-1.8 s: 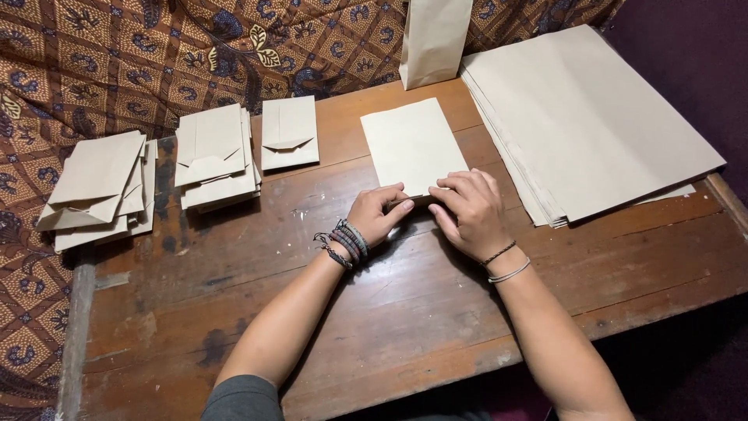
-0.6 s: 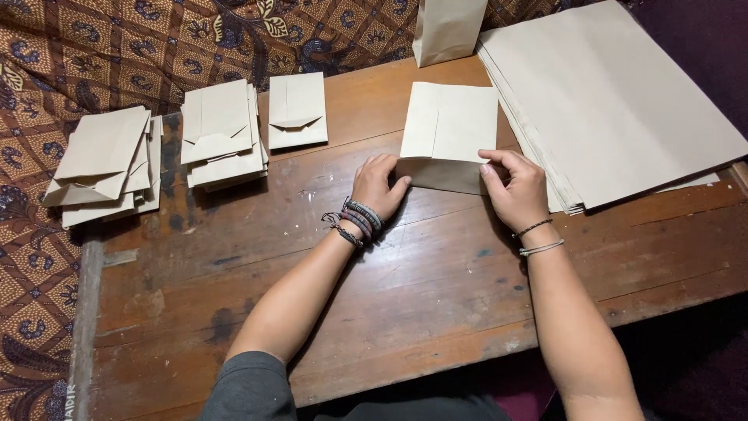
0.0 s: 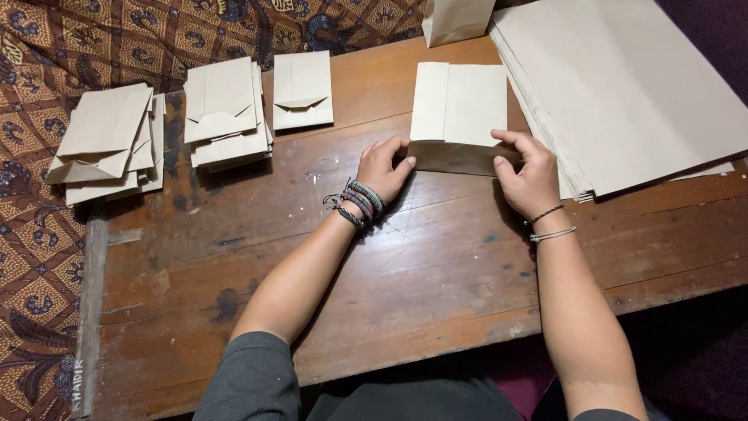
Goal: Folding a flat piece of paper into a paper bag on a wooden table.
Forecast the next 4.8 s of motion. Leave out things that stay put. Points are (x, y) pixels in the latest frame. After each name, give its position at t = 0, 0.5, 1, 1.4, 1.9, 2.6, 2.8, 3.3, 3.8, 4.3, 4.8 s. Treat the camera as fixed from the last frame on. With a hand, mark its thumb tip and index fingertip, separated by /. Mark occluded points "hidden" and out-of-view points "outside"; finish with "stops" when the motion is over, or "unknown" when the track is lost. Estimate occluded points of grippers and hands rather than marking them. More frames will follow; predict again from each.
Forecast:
left hand: (412, 161)/(410, 151) (409, 148)/(411, 155) (413, 163)/(411, 161) (414, 165)/(412, 161) (416, 169)/(412, 163) (416, 172)/(419, 157) (416, 171)/(420, 157) (418, 172)/(419, 154) (420, 173)/(421, 158) (421, 180)/(425, 160) (421, 186)/(427, 161)
right hand: (500, 159)/(492, 134) (559, 131)/(544, 120) (473, 161)/(474, 142) (472, 164)/(472, 145) (470, 166)/(471, 156) (468, 167)/(475, 162) (468, 166)/(475, 164) (465, 169)/(467, 154) (450, 174)/(453, 157) (438, 183)/(439, 176) (433, 188)/(433, 179)

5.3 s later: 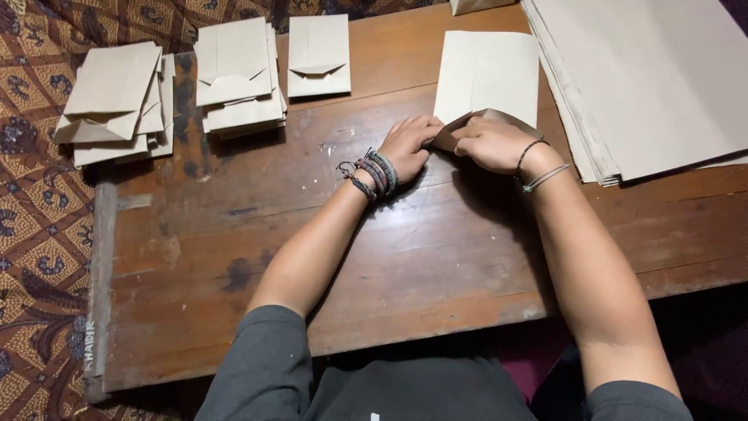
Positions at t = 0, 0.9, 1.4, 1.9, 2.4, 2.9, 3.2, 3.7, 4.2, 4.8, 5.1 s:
left hand: (423, 153)/(448, 140) (439, 152)/(450, 139) (440, 154)/(450, 143) (441, 157)/(450, 142) (447, 157)/(450, 142) (450, 150)/(450, 140) (450, 147)/(450, 139) (447, 128)/(453, 111) (469, 158)/(472, 112) (469, 166)/(475, 120) (468, 165)/(473, 119)
right hand: (459, 142)/(452, 152) (520, 166)/(520, 154) (513, 159)/(513, 157) (513, 161)/(513, 156) (508, 164)/(501, 146) (508, 162)/(502, 155) (526, 137)/(527, 128) (532, 138)/(546, 103) (493, 151)/(516, 103) (507, 154)/(510, 114) (516, 147)/(512, 120)

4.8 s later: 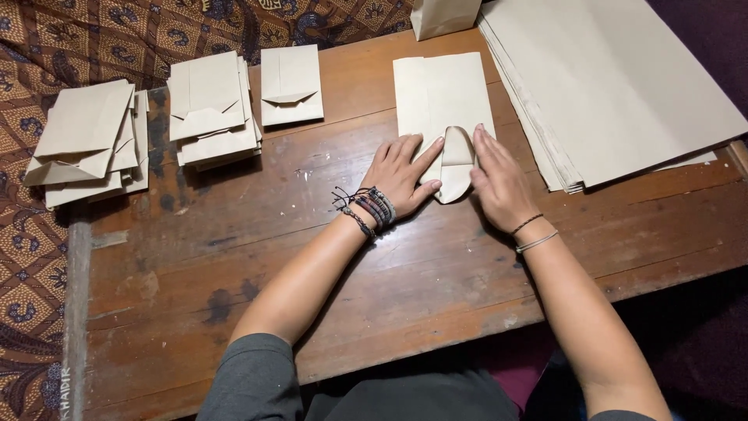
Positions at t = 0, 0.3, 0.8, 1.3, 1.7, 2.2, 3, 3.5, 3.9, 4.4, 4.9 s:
right hand: (475, 170)/(474, 132) (483, 163)/(477, 137) (463, 178)/(463, 146) (457, 181)/(459, 148) (453, 180)/(457, 146) (452, 181)/(458, 146) (447, 180)/(457, 139) (447, 183)/(459, 138) (454, 194)/(464, 140) (454, 185)/(459, 146) (453, 184)/(460, 140)

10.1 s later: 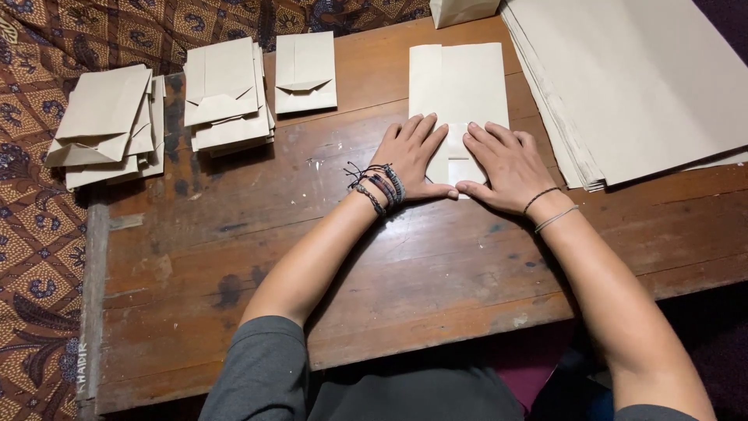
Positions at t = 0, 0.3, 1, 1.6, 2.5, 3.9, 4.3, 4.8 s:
right hand: (456, 184)/(464, 137) (456, 186)/(463, 135) (457, 194)/(462, 134) (460, 204)/(463, 129) (459, 204)/(465, 133) (460, 188)/(465, 134) (459, 200)/(463, 143) (460, 192)/(463, 142)

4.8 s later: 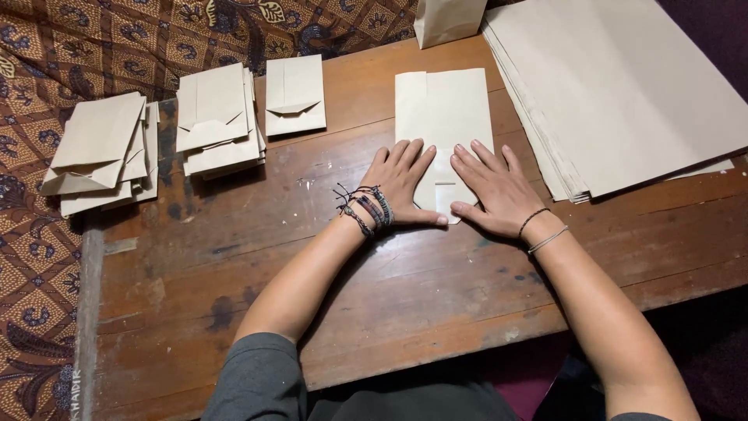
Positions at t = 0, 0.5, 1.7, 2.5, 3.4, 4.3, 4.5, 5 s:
left hand: (447, 224)/(434, 149) (447, 216)/(434, 148) (466, 215)/(460, 158) stops
right hand: (448, 208)/(450, 159) (450, 205)/(455, 158) (456, 199)/(467, 159) (467, 227)/(481, 183) (479, 228)/(488, 187) (477, 234)/(481, 195) (467, 247)/(464, 208) (472, 238)/(477, 198)

